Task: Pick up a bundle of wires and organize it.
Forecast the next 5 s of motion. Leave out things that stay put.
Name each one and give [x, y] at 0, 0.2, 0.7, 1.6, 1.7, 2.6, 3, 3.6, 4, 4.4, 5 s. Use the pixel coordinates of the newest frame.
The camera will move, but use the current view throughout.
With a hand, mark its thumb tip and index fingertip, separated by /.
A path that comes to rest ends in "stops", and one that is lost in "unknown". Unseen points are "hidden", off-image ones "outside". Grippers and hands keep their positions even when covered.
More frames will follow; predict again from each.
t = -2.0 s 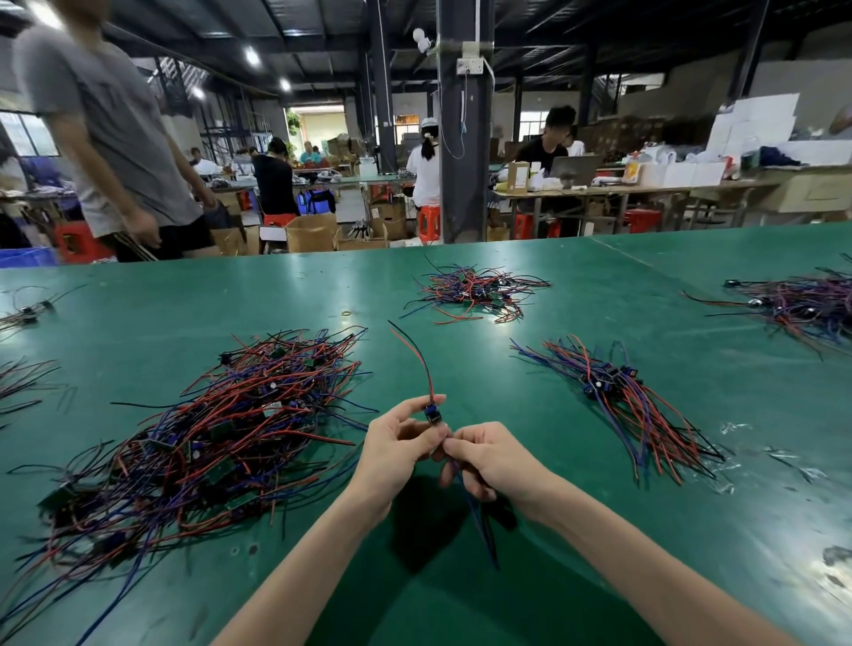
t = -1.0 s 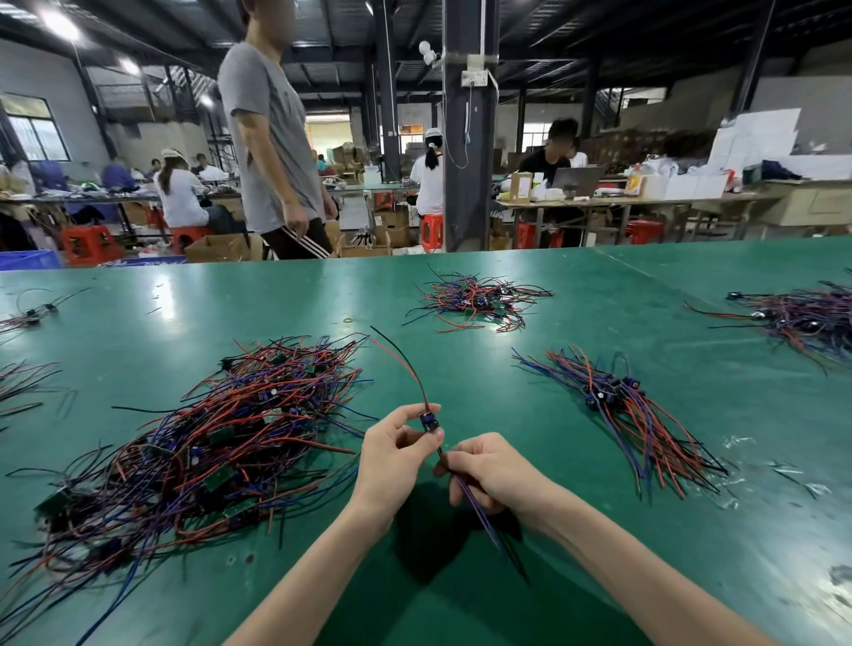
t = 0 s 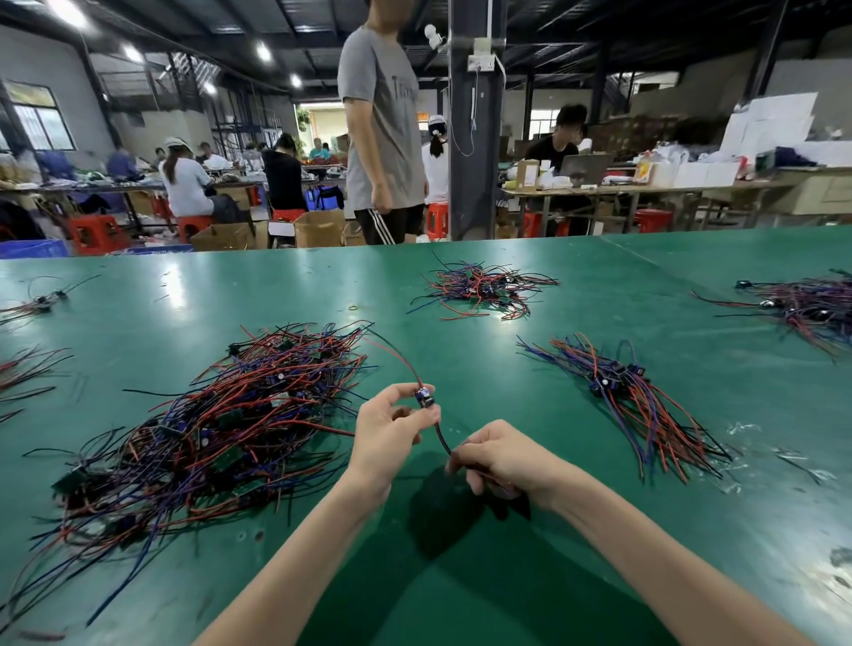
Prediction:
small circuit module with red, black and blue wires: [425, 397] [402, 391] [384, 388] [369, 376] [364, 372] [416, 394] [401, 385] [396, 380] [414, 383] [359, 374] [360, 368]
left hand: [438, 410]/[434, 392] [416, 403]/[411, 386] [399, 398]/[393, 381] [385, 383]/[377, 365] [379, 379]/[369, 362] [434, 408]/[427, 392] [419, 393]/[417, 384] [415, 386]/[414, 375] [433, 397]/[428, 377] [374, 378]/[362, 366] [380, 374]/[374, 362]
right hand: [456, 459]/[453, 477] [452, 466]/[452, 487] [448, 475]/[441, 494] [453, 457]/[436, 472] [448, 459]/[426, 468] [442, 451]/[451, 475] [477, 413]/[436, 498] [518, 372]/[431, 418] [445, 433]/[426, 459] [434, 464]/[424, 482] [506, 445]/[487, 453]

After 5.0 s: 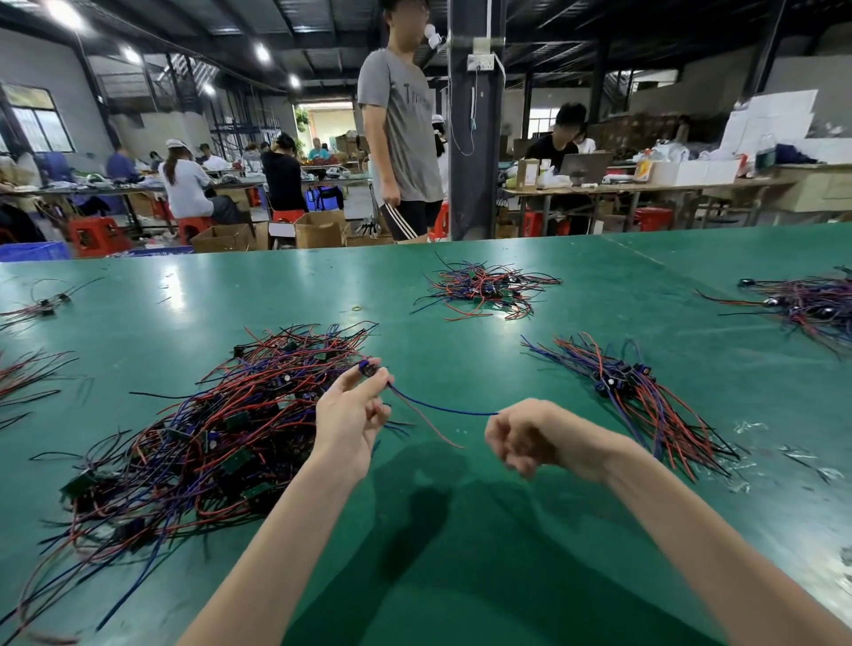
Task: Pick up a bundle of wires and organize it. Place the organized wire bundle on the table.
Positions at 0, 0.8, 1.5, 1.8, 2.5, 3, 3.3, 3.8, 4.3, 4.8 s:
small circuit module with red, black and blue wires: [367, 369] [538, 321] [612, 376] hidden hidden hidden hidden hidden hidden hidden
small circuit module with red, black and blue wires: hidden hidden hidden hidden [268, 372] [212, 275] [324, 327] [405, 412] [431, 435] [451, 432]
left hand: [387, 375]/[381, 363] [469, 418]/[466, 402] [462, 423]/[466, 412] [356, 381]/[365, 360] [269, 371]/[272, 368] [220, 276]/[200, 282] [311, 269]/[305, 264] [410, 362]/[418, 360] [424, 384]/[429, 381] [443, 393]/[466, 402]
right hand: [515, 445]/[496, 454] [540, 353]/[532, 367] [626, 401]/[638, 389] [540, 403]/[545, 395] [520, 410]/[519, 408] [519, 410]/[519, 409] [516, 404]/[510, 410] [449, 447]/[446, 454] [447, 435]/[437, 443] [453, 427]/[457, 425]

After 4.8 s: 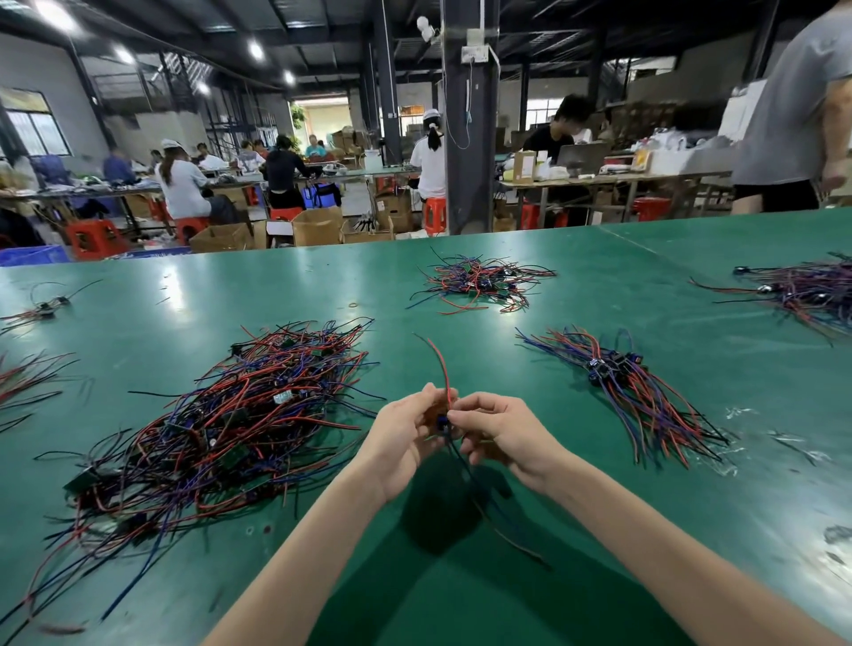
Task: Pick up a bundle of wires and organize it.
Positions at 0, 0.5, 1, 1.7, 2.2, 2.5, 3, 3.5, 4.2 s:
small circuit module with red, black and blue wires: [445, 424] [464, 431] [459, 427] [466, 444] [468, 437] [465, 433] [465, 449] [469, 458] [473, 457]
left hand: [436, 386]/[459, 394] [463, 423]/[473, 418] [460, 418]/[471, 420] [469, 434]/[479, 436] [475, 427]/[480, 428] [467, 419]/[479, 432] [473, 431]/[473, 435] [481, 443]/[481, 451] [487, 443]/[486, 453]
right hand: [447, 419]/[450, 417] [460, 414]/[462, 415] [463, 409]/[457, 413] [463, 413]/[468, 417] [466, 408]/[466, 416] [463, 409]/[465, 410] [461, 414]/[459, 415] [491, 388]/[498, 392] [508, 374]/[519, 378]

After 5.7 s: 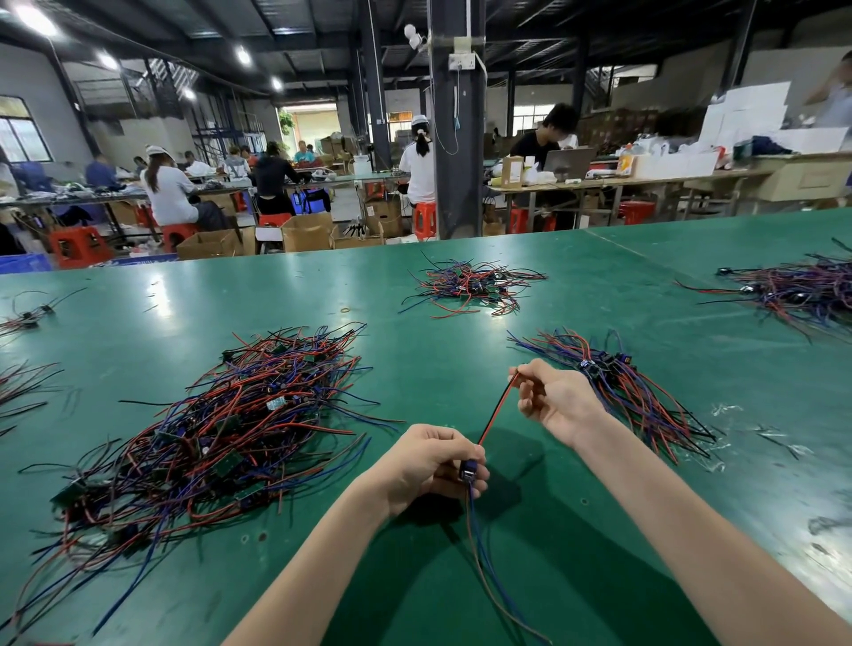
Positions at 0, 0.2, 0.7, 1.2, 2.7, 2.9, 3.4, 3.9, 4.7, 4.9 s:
small circuit module with red, black and blue wires: [469, 470] [468, 471] [469, 473] [472, 476] [479, 482] [479, 477] [479, 486] [478, 477] [433, 411] [437, 409]
left hand: [481, 455]/[481, 464] [480, 456]/[479, 464] [484, 456]/[484, 466] [485, 461]/[483, 467] [496, 466]/[488, 469] [494, 459]/[490, 464] [502, 472]/[494, 475] [492, 459]/[490, 467] [430, 398]/[444, 399] [443, 427]/[452, 398]
right hand: [516, 369]/[510, 373] [515, 372]/[508, 374] [514, 376]/[504, 373] [511, 380]/[500, 382] [503, 390]/[503, 389] [506, 379]/[505, 381] [495, 387]/[493, 394] [505, 366]/[496, 383] [441, 431]/[442, 434] [444, 425]/[444, 432]

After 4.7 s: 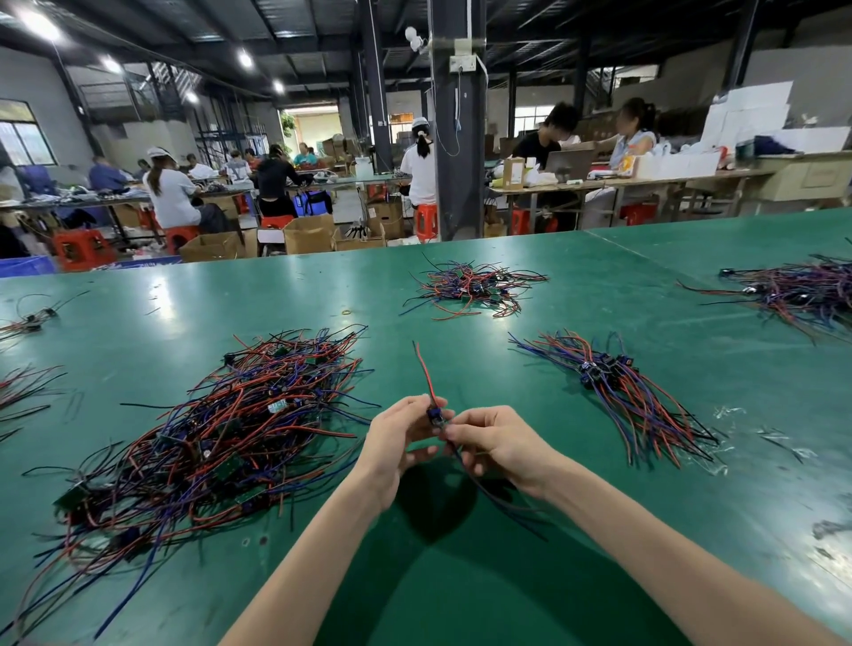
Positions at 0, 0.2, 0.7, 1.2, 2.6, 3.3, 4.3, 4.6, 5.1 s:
small circuit module with red, black and blue wires: [434, 414] [438, 412] [441, 409] [441, 413] [398, 394] [403, 401] [370, 387] [360, 389] [356, 387]
left hand: [431, 401]/[445, 402] [444, 430]/[453, 401] [450, 427]/[451, 399] [457, 428]/[454, 403] [415, 402]/[403, 389] [418, 408]/[407, 393] [385, 390]/[370, 379] [376, 394]/[358, 382] [373, 390]/[353, 380]
right hand: [442, 434]/[444, 437] [445, 428]/[445, 435] [449, 438]/[446, 440] [452, 441]/[450, 445] [436, 461]/[441, 475] [429, 453]/[422, 451] [444, 459]/[438, 469] [432, 434]/[421, 435] [440, 444]/[441, 422]

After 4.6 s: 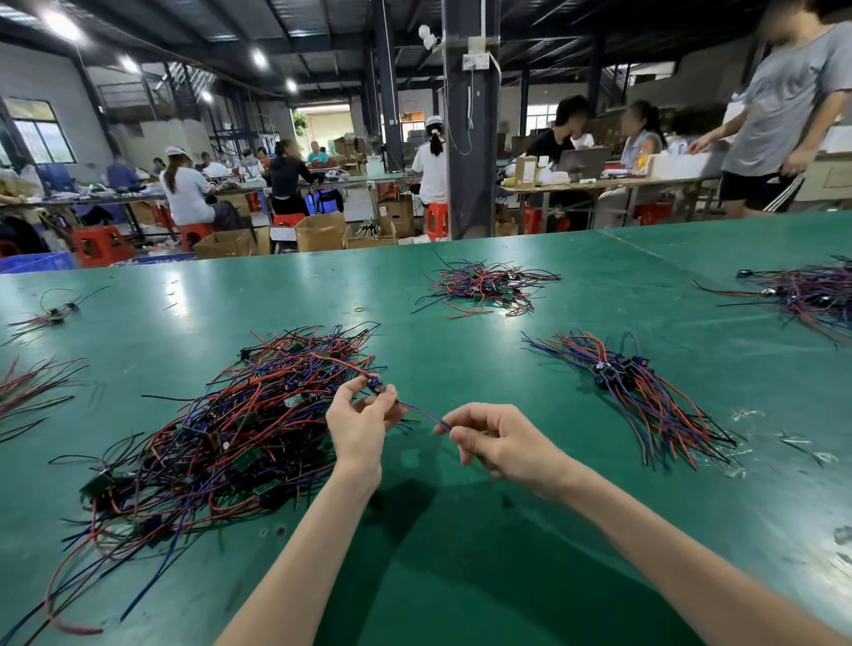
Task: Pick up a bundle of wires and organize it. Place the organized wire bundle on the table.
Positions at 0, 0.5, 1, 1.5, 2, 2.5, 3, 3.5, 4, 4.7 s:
small circuit module with red, black and blue wires: [375, 385] [372, 383] [364, 381] [403, 388] [384, 384] [392, 387] [419, 393] [513, 315] [619, 366] [608, 358]
left hand: [391, 390]/[373, 378] [388, 386]/[368, 376] [383, 383]/[362, 374] [412, 392]/[407, 378] [400, 387]/[382, 375] [407, 394]/[391, 380] [438, 404]/[426, 387] [441, 399]/[431, 388] [434, 407]/[430, 395] [433, 414]/[445, 409]
right hand: [447, 430]/[436, 431] [454, 440]/[456, 419] [457, 445]/[450, 439] [458, 428]/[458, 416] [472, 454]/[470, 442] [467, 474]/[459, 455] [447, 463]/[447, 482] [531, 358]/[522, 371] [644, 395]/[645, 397] [583, 403]/[583, 383]

